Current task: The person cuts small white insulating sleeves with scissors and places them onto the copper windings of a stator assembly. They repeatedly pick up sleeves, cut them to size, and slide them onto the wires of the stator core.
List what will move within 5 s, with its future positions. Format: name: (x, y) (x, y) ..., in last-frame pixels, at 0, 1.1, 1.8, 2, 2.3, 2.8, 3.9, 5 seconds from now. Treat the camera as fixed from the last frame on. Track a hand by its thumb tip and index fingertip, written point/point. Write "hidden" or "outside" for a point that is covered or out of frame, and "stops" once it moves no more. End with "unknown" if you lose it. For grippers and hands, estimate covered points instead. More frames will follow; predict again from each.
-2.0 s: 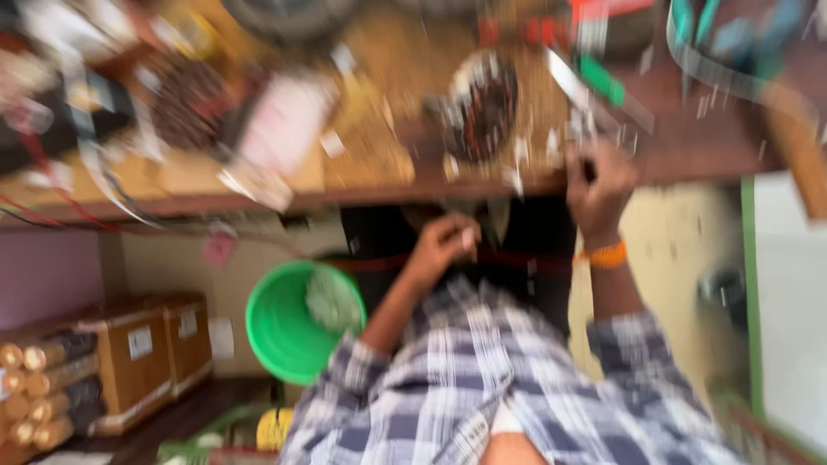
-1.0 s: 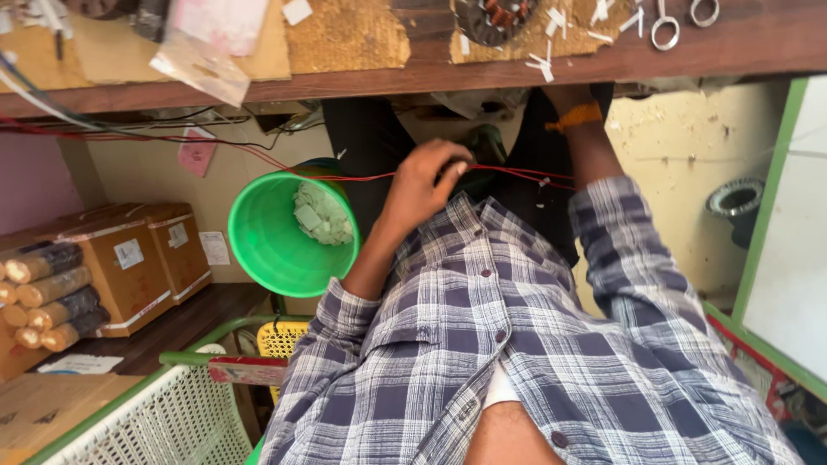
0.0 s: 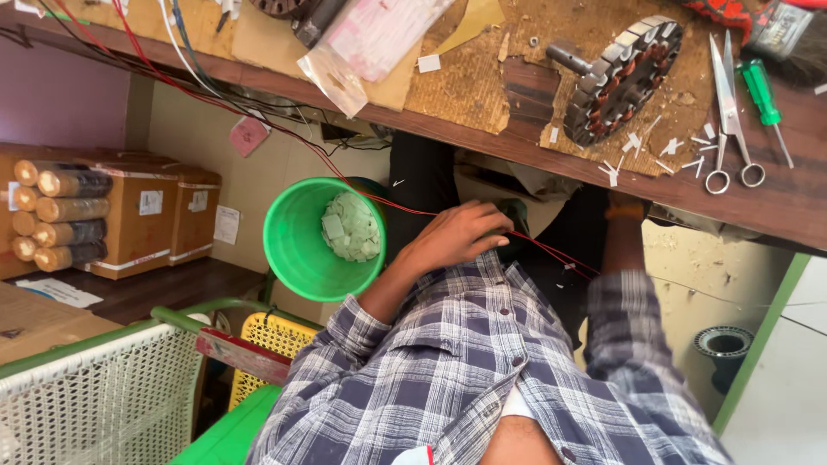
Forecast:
steel scissors: (729, 119) (729, 119) (729, 119) (729, 119) (717, 117) (705, 192) (513, 236) (493, 230)
small white insulating sleeve: hidden hidden (436, 137) (432, 145) (425, 170) (476, 189) (507, 198) (480, 192)
left hand: (505, 246)/(506, 229) (420, 121)/(416, 106) (433, 135)/(434, 131) (428, 144)/(432, 139) (429, 165)/(429, 164) (474, 186)/(475, 181) (503, 193)/(515, 190) (473, 180)/(483, 182)
right hand: (606, 127)/(612, 120) (574, 129)/(583, 116) (701, 233)/(709, 217) (759, 178)/(767, 169) (692, 169)/(745, 143) (674, 245)/(727, 209) (512, 303)/(479, 266) (489, 294)/(480, 274)

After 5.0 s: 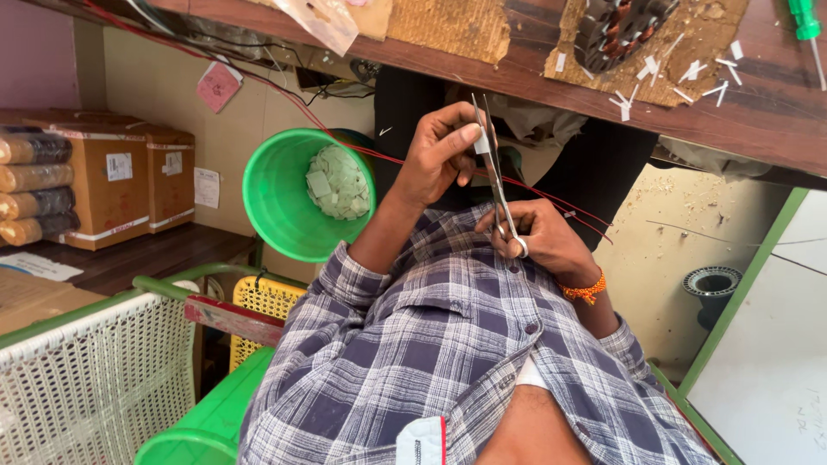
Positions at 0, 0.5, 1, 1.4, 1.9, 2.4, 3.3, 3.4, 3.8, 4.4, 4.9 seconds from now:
steel scissors: (498, 183) (493, 191) (498, 190) (623, 168) (578, 157) (563, 170) (514, 187) (514, 187) (506, 189) (497, 186) (493, 189)
small white insulating sleeve: (482, 141) (474, 153) (477, 152) (501, 170) (508, 181) (507, 169) (504, 141) (504, 141) (494, 144) (482, 146) (479, 157)
left hand: (474, 127)/(485, 129) (468, 140)/(478, 143) (465, 142)/(472, 142) (495, 177)/(507, 125) (508, 190)/(517, 161) (506, 191)/(513, 182) (501, 140)/(512, 130) (498, 139)/(511, 133) (487, 141)/(498, 142) (479, 142)/(492, 141) (470, 147)/(480, 143)
right hand: (493, 254)/(481, 232) (497, 260)/(485, 240) (500, 251)/(496, 242) (529, 193)/(545, 156) (523, 189)/(530, 167) (502, 194)/(518, 169) (517, 264)/(481, 226) (516, 265)/(481, 225) (514, 266)/(480, 228) (499, 262)/(481, 231) (503, 265)/(485, 239)

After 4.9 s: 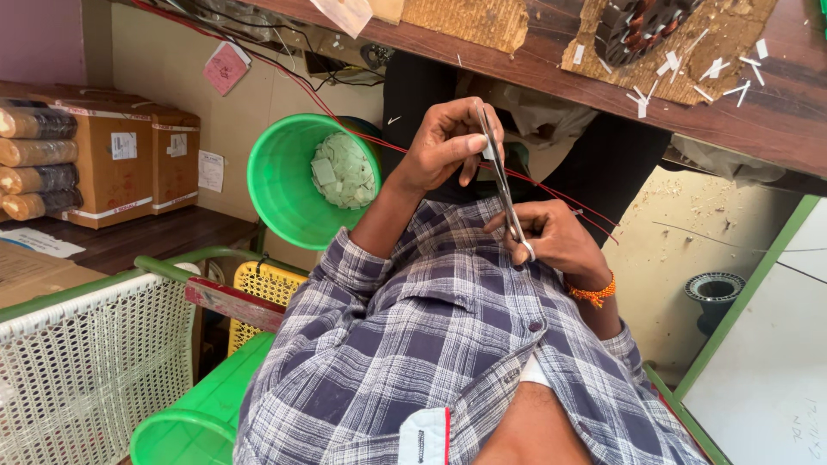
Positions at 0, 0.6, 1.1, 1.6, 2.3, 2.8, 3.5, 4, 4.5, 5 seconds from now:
steel scissors: (501, 181) (506, 195) (786, 140) (794, 44) (808, 63) stops
small white insulating sleeve: (488, 147) (489, 162) (499, 134) (481, 140) (540, 176) (544, 159) (542, 150) (534, 146) (561, 155) (560, 154)
left hand: (480, 137)/(490, 134) (481, 151)/(485, 147) (497, 123)/(500, 124) (476, 134)/(476, 124) (537, 176)/(533, 166) (535, 159)/(533, 156) (537, 156)/(533, 151) (525, 152)/(525, 147) (546, 176)/(555, 156) (553, 171)/(558, 153)
right hand: (507, 258)/(491, 231) (513, 267)/(507, 247) (713, 193)/(751, 146) (738, 103)/(772, 65) (545, 182)/(547, 179) (550, 157)/(556, 150) (547, 152)/(557, 141) (541, 152)/(546, 140) (555, 146)/(557, 138) (560, 146)/(559, 145)

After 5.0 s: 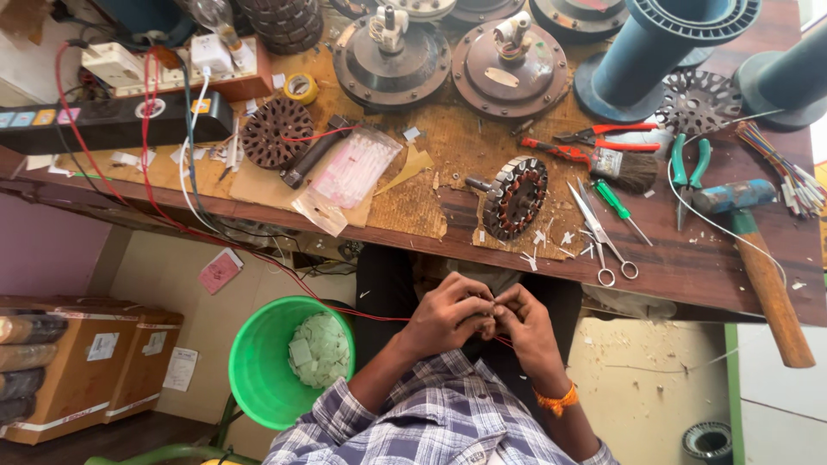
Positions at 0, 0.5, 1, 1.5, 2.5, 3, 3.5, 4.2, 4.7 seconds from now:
copper-wound stator with shaft: (514, 198) (514, 198) (514, 198) (517, 194) (521, 194) (527, 190) (529, 189) (523, 192) (523, 192)
small white insulating sleeve: (494, 310) (492, 310) (513, 298) (508, 226) hidden hidden hidden hidden hidden
left hand: (490, 322)/(489, 308) (488, 307)/(484, 312) (495, 291)/(490, 291) (511, 236)/(492, 199) (522, 223)/(513, 176) (523, 226)/(509, 175) (521, 223)/(511, 180) (316, 327)/(320, 320) (332, 324)/(333, 328)
right hand: (496, 306)/(496, 306) (495, 315)/(498, 306) (518, 304)/(524, 306) (515, 229)/(516, 228) (521, 199)/(532, 183) (527, 192)/(532, 186) (525, 193)/(527, 184) (591, 211)/(591, 210) (578, 205)/(578, 201)

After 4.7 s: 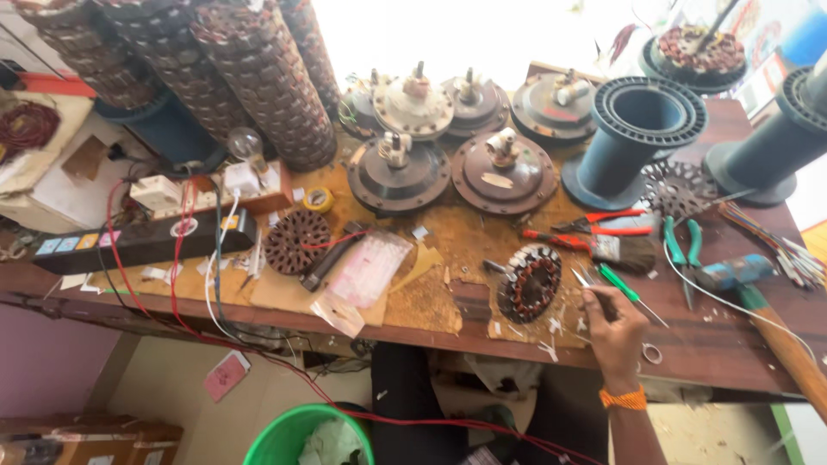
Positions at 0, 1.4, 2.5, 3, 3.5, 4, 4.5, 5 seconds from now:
steel scissors: (585, 285) (585, 285) (585, 285) (585, 285) (585, 285) (585, 285) (615, 325) (627, 374)
small white insulating sleeve: hidden hidden hidden hidden (412, 293) (436, 314) (458, 341) (495, 378)
left hand: (348, 434)/(348, 438) (360, 464)/outside (413, 289)/(407, 275) (440, 294)/(440, 285) (438, 285)/(428, 273) (438, 316)/(436, 307) (467, 337)/(468, 332) (492, 370)/(491, 371)
right hand: (587, 292)/(587, 287) (566, 294)/(564, 291) (569, 306)/(571, 312) (573, 316)/(569, 314) (566, 306)/(568, 309) (592, 315)/(584, 316) (639, 364)/(658, 354) (635, 427)/(644, 388)

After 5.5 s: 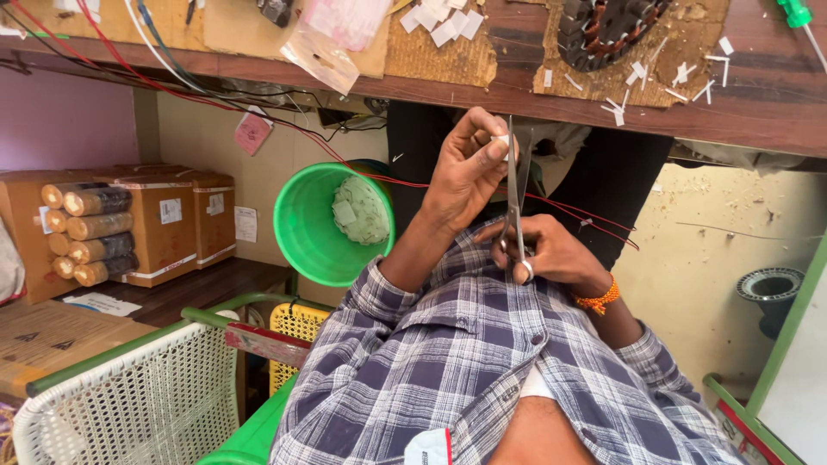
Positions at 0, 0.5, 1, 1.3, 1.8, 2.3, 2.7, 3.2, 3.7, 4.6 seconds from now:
steel scissors: (513, 200) (512, 203) (513, 202) (508, 202) (502, 197) (491, 197) (484, 202) (502, 195) (587, 180) (579, 164)
small white insulating sleeve: (501, 142) (499, 159) (505, 160) (501, 159) (490, 154) (477, 158) (468, 167) (475, 161) (512, 199) (519, 195)
left hand: (497, 144)/(494, 137) (495, 158)/(491, 144) (498, 161)/(510, 147) (496, 157)/(508, 148) (485, 154)/(497, 145) (466, 153)/(479, 146) (461, 161)/(469, 160) (464, 152)/(471, 152) (509, 202)/(518, 153) (521, 195)/(521, 179)
right hand: (513, 279)/(481, 243) (519, 280)/(486, 252) (514, 278)/(485, 245) (516, 276)/(476, 239) (501, 266)/(483, 242) (493, 269)/(484, 249) (490, 273)/(482, 251) (496, 265)/(491, 250) (516, 206)/(530, 182) (530, 201)/(534, 183)

